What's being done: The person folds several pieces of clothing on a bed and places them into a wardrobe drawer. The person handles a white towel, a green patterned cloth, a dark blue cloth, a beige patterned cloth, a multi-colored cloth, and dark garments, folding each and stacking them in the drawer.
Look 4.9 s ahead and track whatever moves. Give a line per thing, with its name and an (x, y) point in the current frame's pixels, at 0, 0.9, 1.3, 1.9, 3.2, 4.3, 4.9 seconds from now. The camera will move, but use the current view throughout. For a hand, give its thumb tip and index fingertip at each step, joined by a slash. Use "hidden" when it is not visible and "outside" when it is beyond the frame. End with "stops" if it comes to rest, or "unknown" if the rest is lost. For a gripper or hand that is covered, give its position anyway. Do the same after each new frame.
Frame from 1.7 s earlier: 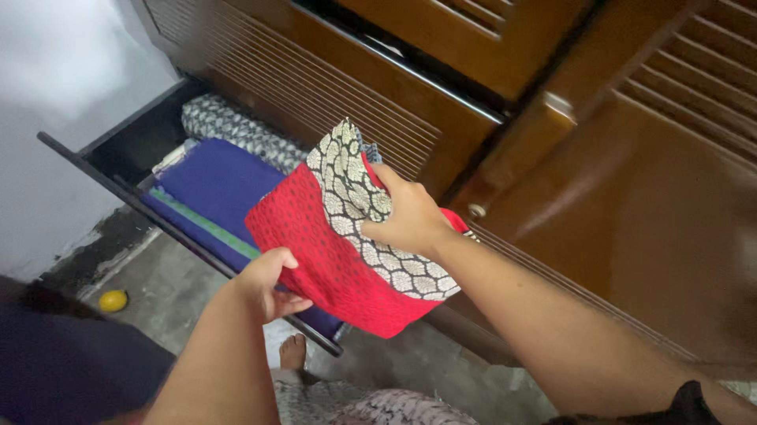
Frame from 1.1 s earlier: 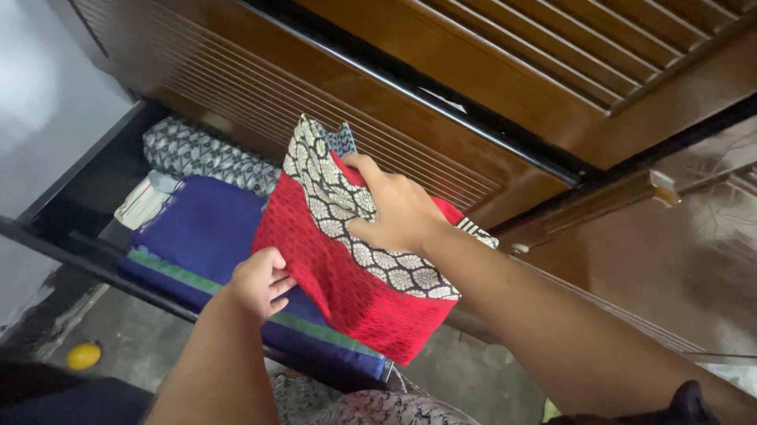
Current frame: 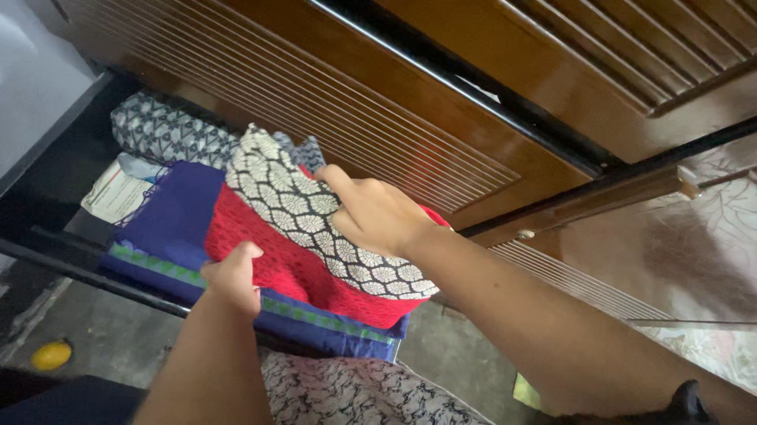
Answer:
red cloth with black and cream patterned border: (305, 246) (244, 246) (288, 244) (312, 245) (232, 223) (149, 186) (136, 172)
left hand: (254, 251)/(211, 263) (204, 230)/(247, 210) (195, 249)/(261, 230) (211, 187)/(278, 171) (124, 209)/(161, 208) (135, 156)/(109, 100) (174, 224)/(149, 183)
right hand: (339, 211)/(318, 172) (303, 238)/(269, 199) (351, 209)/(338, 197) (341, 207)/(363, 188) (261, 201)/(267, 163) (203, 221)/(214, 231) (212, 205)/(256, 181)

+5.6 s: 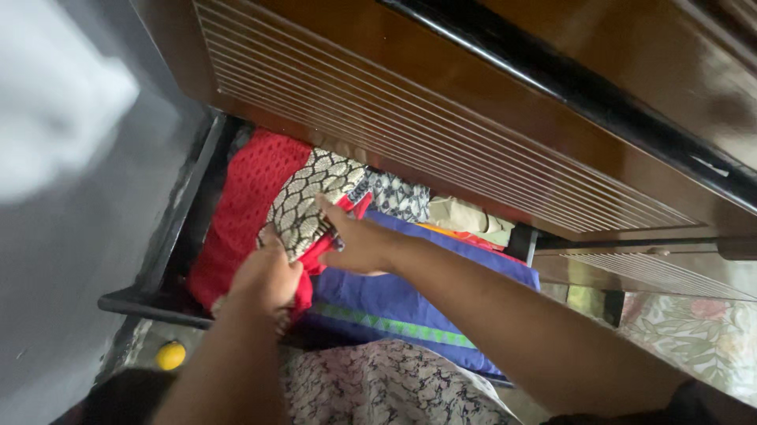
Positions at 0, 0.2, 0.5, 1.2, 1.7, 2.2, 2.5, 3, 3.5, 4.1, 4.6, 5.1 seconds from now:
red cloth with black and cream patterned border: (270, 218) (272, 224) (267, 223) (263, 223) (240, 224) (241, 223) (238, 219) (238, 219) (238, 219) (238, 219) (238, 219) hidden
left hand: (291, 262)/(261, 232) (324, 279)/(297, 237) (328, 292)/(301, 242) (341, 289)/(302, 241) (334, 270)/(298, 242) (320, 270)/(295, 244) (300, 248)/(289, 224) (284, 280)/(279, 223) (301, 266)/(298, 243) (406, 252)/(402, 248) (608, 330)/(595, 324) outside
right hand: (317, 263)/(316, 190) (331, 284)/(313, 233) (334, 279)/(323, 219) (291, 236)/(323, 173) (273, 221)/(279, 197) (296, 201)/(305, 196) (295, 238)/(273, 229) (317, 230)/(284, 209) (342, 246)/(318, 215) (441, 257)/(445, 249) (660, 350)/(664, 342) outside

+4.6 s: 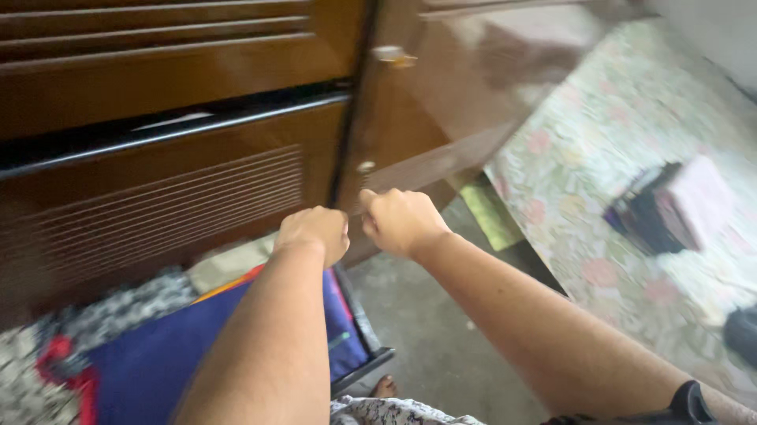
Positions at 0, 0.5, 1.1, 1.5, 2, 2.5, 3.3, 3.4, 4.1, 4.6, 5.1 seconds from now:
pale pink folded cloth with flower print: (700, 201) (700, 201) (700, 201) (700, 201) (700, 201) (700, 201) (700, 201) (700, 201) (700, 201) (672, 183) (675, 175)
left hand: (340, 236)/(340, 236) (506, 229)/(508, 225) (566, 211)/(560, 211) (600, 193)/(593, 193) (646, 176)/(639, 178) (646, 180)/(638, 175) (659, 196)/(642, 186) (657, 197)/(642, 185) (645, 202)/(612, 191) (666, 178)/(640, 191) (660, 172)/(623, 181)
right hand: (371, 222)/(376, 212) (536, 234)/(541, 198) (595, 231)/(611, 198) (624, 217)/(640, 190) (672, 203)/(681, 178) (679, 186)/(686, 179) (671, 204)/(677, 199) (669, 208)/(676, 205) (666, 216)/(673, 208) (685, 194)/(686, 211) (692, 182)/(686, 197)

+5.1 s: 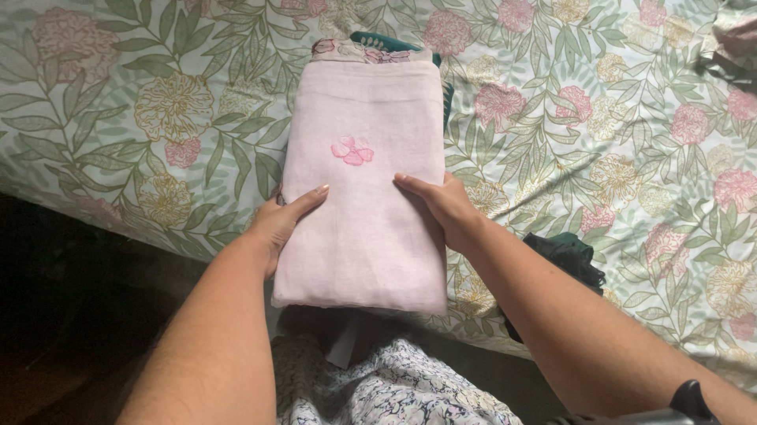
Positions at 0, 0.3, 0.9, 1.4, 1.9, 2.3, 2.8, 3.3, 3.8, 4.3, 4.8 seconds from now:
pale pink folded cloth with flower print: (361, 179) (319, 192) (151, 334) outside outside hidden hidden hidden hidden hidden hidden
left hand: (327, 192)/(301, 190) (283, 215)/(273, 229) (117, 359)/(164, 339) outside outside unknown
right hand: (396, 180)/(409, 180) (355, 178)/(371, 156) (190, 280)/(200, 228) outside outside unknown

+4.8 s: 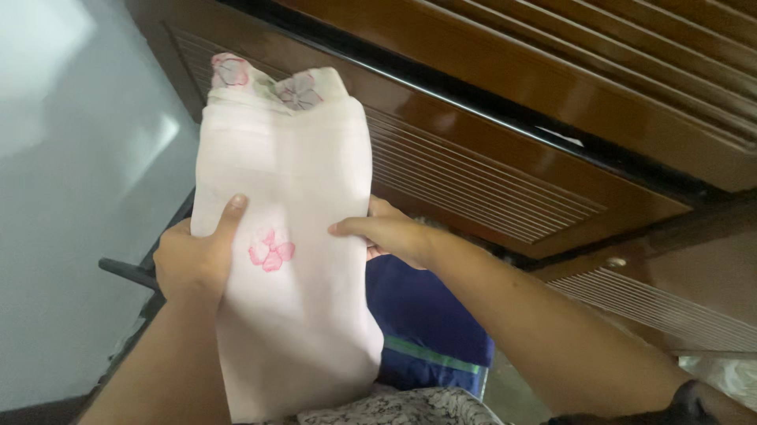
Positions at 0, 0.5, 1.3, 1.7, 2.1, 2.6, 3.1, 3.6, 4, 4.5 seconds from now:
pale pink folded cloth with flower print: (290, 248) (264, 225) (281, 178) (289, 178) (310, 193) (314, 213) (314, 211) (316, 216) (319, 219) (320, 224)
left hand: (243, 204)/(218, 229) (214, 180)/(188, 210) (257, 119)/(225, 144) (306, 133)/(266, 130) (341, 164)/(315, 141) (308, 191)/(329, 168) (272, 198)/(255, 175) (273, 194)/(250, 184) (263, 189)/(230, 192) (263, 190)/(233, 197)
right hand: (335, 230)/(331, 211) (317, 219)/(314, 186) (395, 108)/(374, 131) (451, 136)/(403, 148) (478, 181)/(443, 208) (440, 207)/(451, 219) (361, 222)/(378, 202) (368, 224)/(399, 218) (359, 218)/(378, 223) (364, 220)/(387, 226)

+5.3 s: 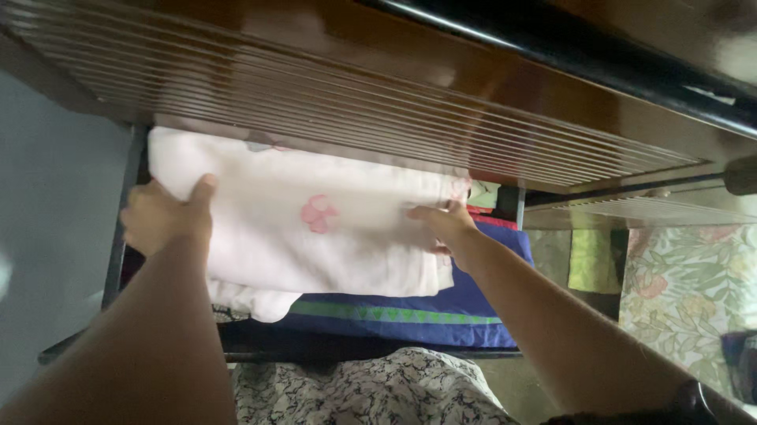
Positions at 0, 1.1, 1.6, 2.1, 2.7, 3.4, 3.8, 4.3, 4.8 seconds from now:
left hand: (214, 184)/(175, 206) (299, 222)/(303, 179) (401, 207)/(398, 204) (620, 236)/(610, 232) outside outside outside outside outside
right hand: (409, 213)/(439, 209) (407, 225)/(416, 194) (450, 213)/(458, 208) (652, 250)/(658, 246) outside outside outside outside outside

